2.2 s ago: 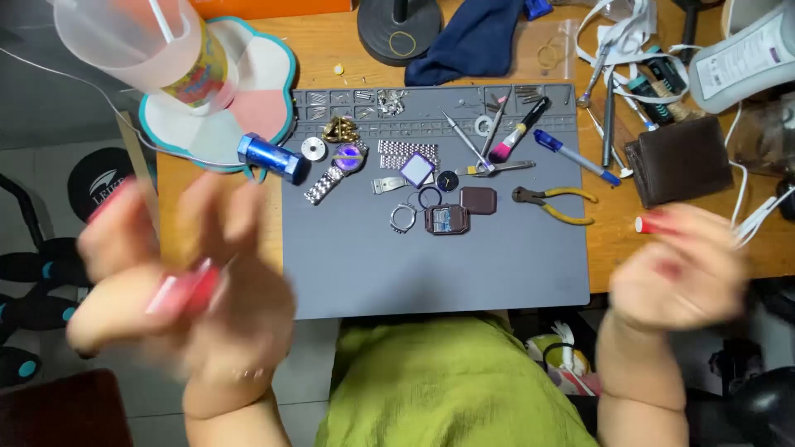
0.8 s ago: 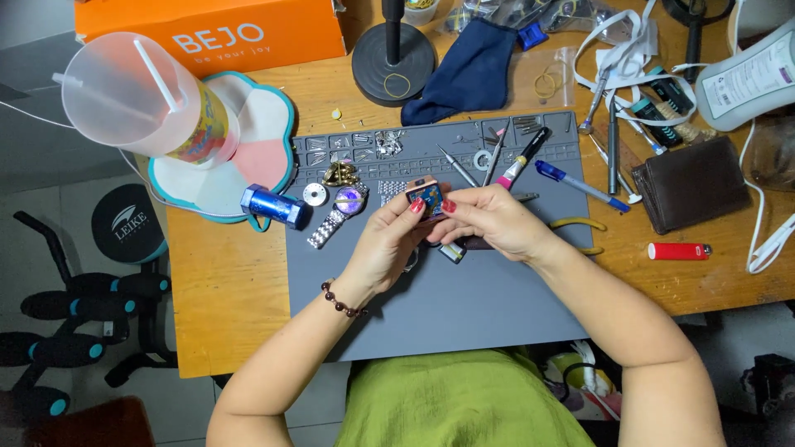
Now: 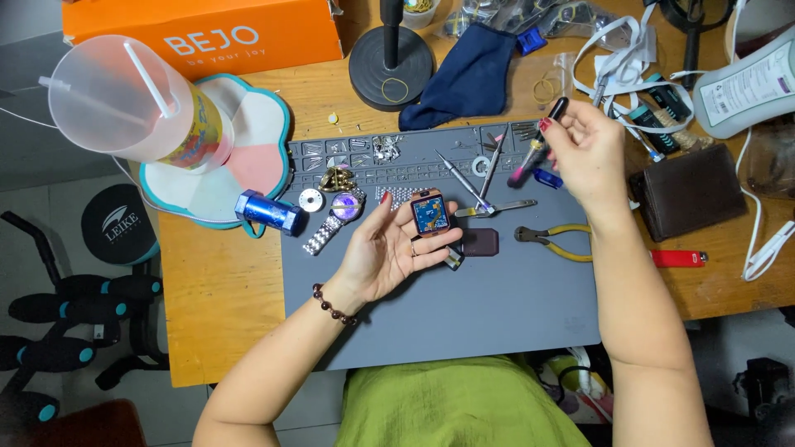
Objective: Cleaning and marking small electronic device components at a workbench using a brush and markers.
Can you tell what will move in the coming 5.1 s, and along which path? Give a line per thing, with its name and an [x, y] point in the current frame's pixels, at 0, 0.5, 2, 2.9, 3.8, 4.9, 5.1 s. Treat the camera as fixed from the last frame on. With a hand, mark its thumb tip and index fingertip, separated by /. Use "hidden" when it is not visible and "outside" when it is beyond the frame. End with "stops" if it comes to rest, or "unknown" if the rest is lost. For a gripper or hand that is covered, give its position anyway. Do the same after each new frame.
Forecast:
pink-bristled brush with black handle: [538, 143] [522, 158] [497, 170] [485, 210] [500, 197] [497, 189] [508, 189]
left hand: [386, 195]/[440, 196] [379, 194]/[436, 191] [409, 215]/[432, 190] [418, 220]/[439, 196] [420, 220]/[436, 193] [427, 225]/[432, 184] [427, 223]/[432, 183]
right hand: [548, 126]/[552, 112] [517, 157]/[517, 141] [513, 163]/[512, 155] [481, 205]/[489, 200] [495, 200]/[505, 165] [484, 184]/[495, 178] [493, 186]/[502, 181]

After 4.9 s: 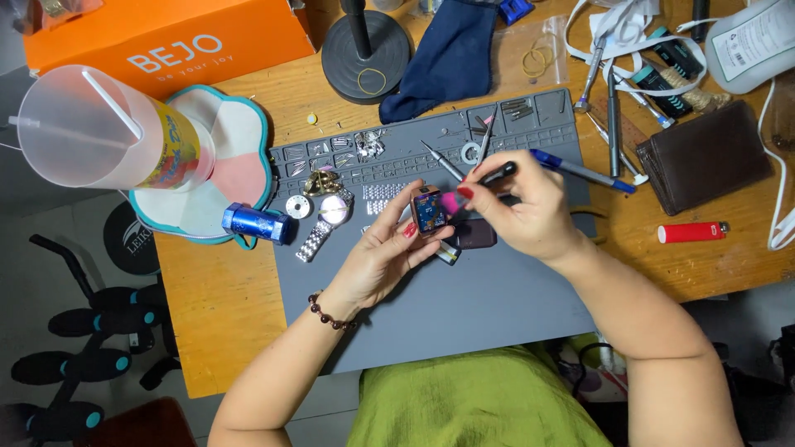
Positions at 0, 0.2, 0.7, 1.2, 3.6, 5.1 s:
pink-bristled brush with black handle: [478, 186] [488, 187] [473, 207] [490, 182] [538, 120] [538, 120]
gray pen-shaped precision screwdriver: [614, 128] [614, 128] [614, 128] [614, 128] [614, 128] [630, 118]
left hand: [413, 227]/[417, 181] [413, 224]/[417, 179] [413, 225]/[417, 180] [413, 227]/[420, 182] outside [408, 222]/[418, 181]
right hand: [467, 180]/[478, 172] [476, 182]/[485, 175] [459, 198]/[469, 195] [481, 171]/[484, 169] [476, 162]/[479, 153] [633, 89]/[614, 70]

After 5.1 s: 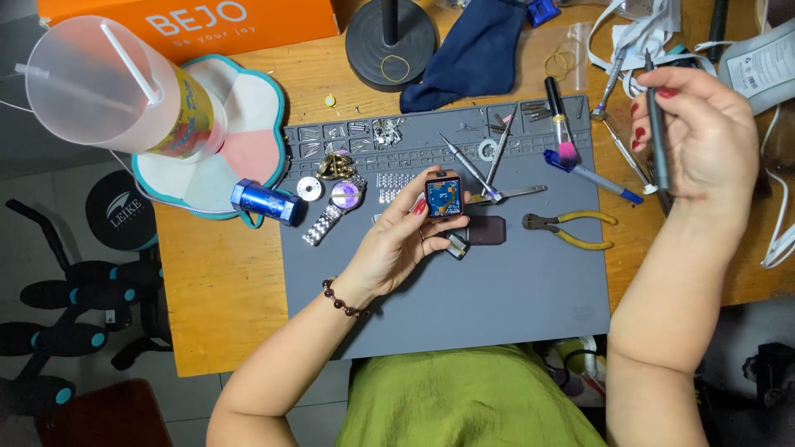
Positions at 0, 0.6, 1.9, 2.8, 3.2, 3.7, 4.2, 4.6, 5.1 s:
gray pen-shaped precision screwdriver: [656, 124] [540, 192] [522, 187] [529, 181] [529, 184] [527, 187] stops
left hand: [428, 209]/[438, 170] [419, 206]/[423, 163] [417, 208]/[416, 158] [417, 210]/[417, 160] [418, 210]/[418, 159] [418, 210]/[420, 161] [419, 211]/[430, 166] [420, 212]/[435, 171] [420, 210]/[438, 174]
right hand: [659, 97]/[644, 77] [510, 188]/[487, 175] [484, 183]/[479, 185] [493, 176]/[484, 174] [492, 175]/[486, 173] [490, 184]/[484, 184] [488, 191]/[480, 193] stops

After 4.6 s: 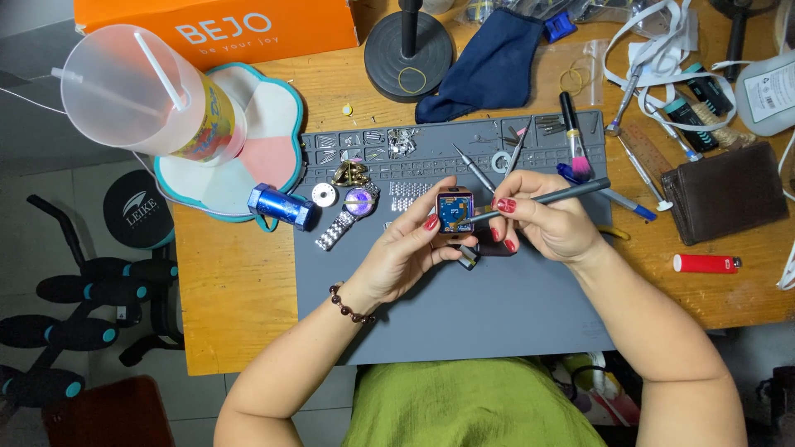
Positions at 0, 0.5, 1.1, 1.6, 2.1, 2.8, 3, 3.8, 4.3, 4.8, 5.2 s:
gray pen-shaped precision screwdriver: [539, 201] [538, 202] [554, 187] [540, 201] [544, 196] [541, 197] [533, 203] [531, 208] [581, 178] [644, 114] [618, 124]
left hand: [434, 220]/[450, 180] [434, 219]/[453, 183] [451, 230]/[449, 191] [427, 215]/[441, 179] [441, 227]/[445, 176] [443, 229]/[442, 177] [441, 228]/[438, 174] [443, 234]/[442, 175] [440, 231]/[439, 175] [442, 229]/[439, 171] [448, 230]/[435, 167]
right hand: [504, 204]/[494, 204] [503, 206]/[493, 208] [524, 182]/[508, 181] [506, 192]/[492, 191] [512, 186]/[498, 183] [510, 188]/[495, 189] [502, 194]/[488, 197] [500, 203]/[487, 206] [561, 156]/[532, 155] [597, 137]/[621, 81] [618, 115]/[630, 97]

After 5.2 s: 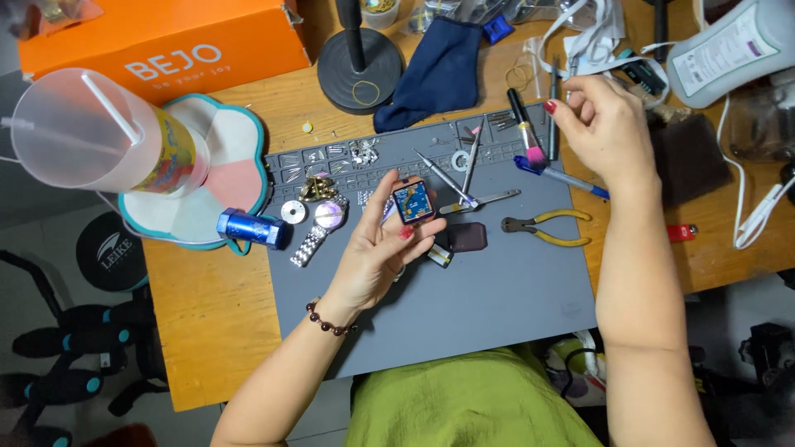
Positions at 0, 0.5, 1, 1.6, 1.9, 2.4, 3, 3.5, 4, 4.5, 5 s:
square smartwatch body with blue circuit board: [412, 201] [429, 217] [432, 220] [431, 220] [428, 218] [429, 221] [427, 218] [424, 215] [420, 210] [419, 212] [426, 220]
pink-bristled brush with black handle: [524, 127] [504, 162] [463, 198] [463, 201] [469, 209] [462, 210] [481, 195] [468, 201] [584, 93] [567, 118] [567, 118]
gray pen-shaped precision screwdriver: [553, 114] [542, 110] [542, 110] [542, 110] [542, 110] [542, 110] [542, 110] [542, 110] [542, 110] [584, 92] [570, 114]
left hand: [411, 231]/[393, 173] [424, 243]/[416, 185] [431, 246]/[420, 186] [432, 247]/[420, 189] [430, 244]/[417, 185] [429, 247]/[419, 191] [427, 243]/[416, 185] [427, 240]/[414, 184] [417, 237]/[408, 182] [416, 237]/[409, 183] [423, 249]/[421, 189]
right hand: [557, 106]/[565, 88] [508, 161]/[507, 132] [461, 201]/[466, 183] [453, 200]/[463, 191] [455, 201]/[465, 204] [448, 203]/[455, 201] [464, 195]/[481, 194] [455, 196]/[466, 199] [576, 104]/[609, 76] [607, 88]/[609, 89] [548, 120]/[551, 122]

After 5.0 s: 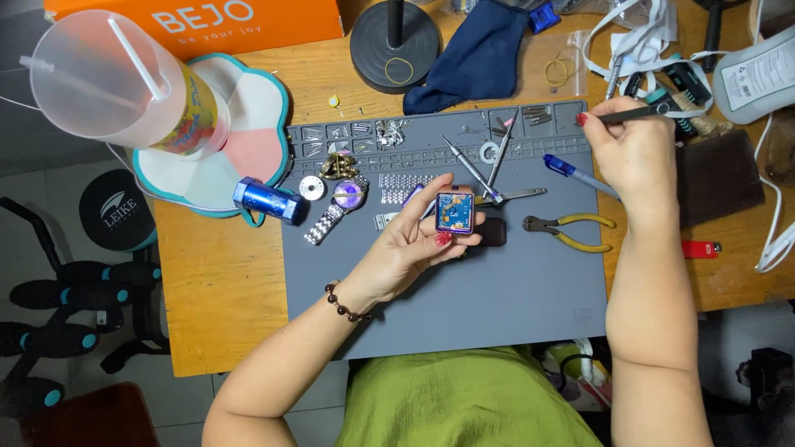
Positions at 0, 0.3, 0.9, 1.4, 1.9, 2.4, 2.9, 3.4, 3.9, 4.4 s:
gray pen-shaped precision screwdriver: [631, 113] [581, 183] [518, 235] [507, 239] [508, 251] [515, 258] [513, 249] [523, 243] [510, 264] [506, 255]
right hand: [590, 119]/[592, 122] [520, 181]/[514, 172] [465, 214]/[464, 206] [460, 215]/[456, 207] [461, 227]/[454, 220] [463, 239]/[458, 234] [462, 235]/[456, 230] [472, 234]/[460, 231] [463, 239]/[459, 234] [462, 228]/[456, 223]

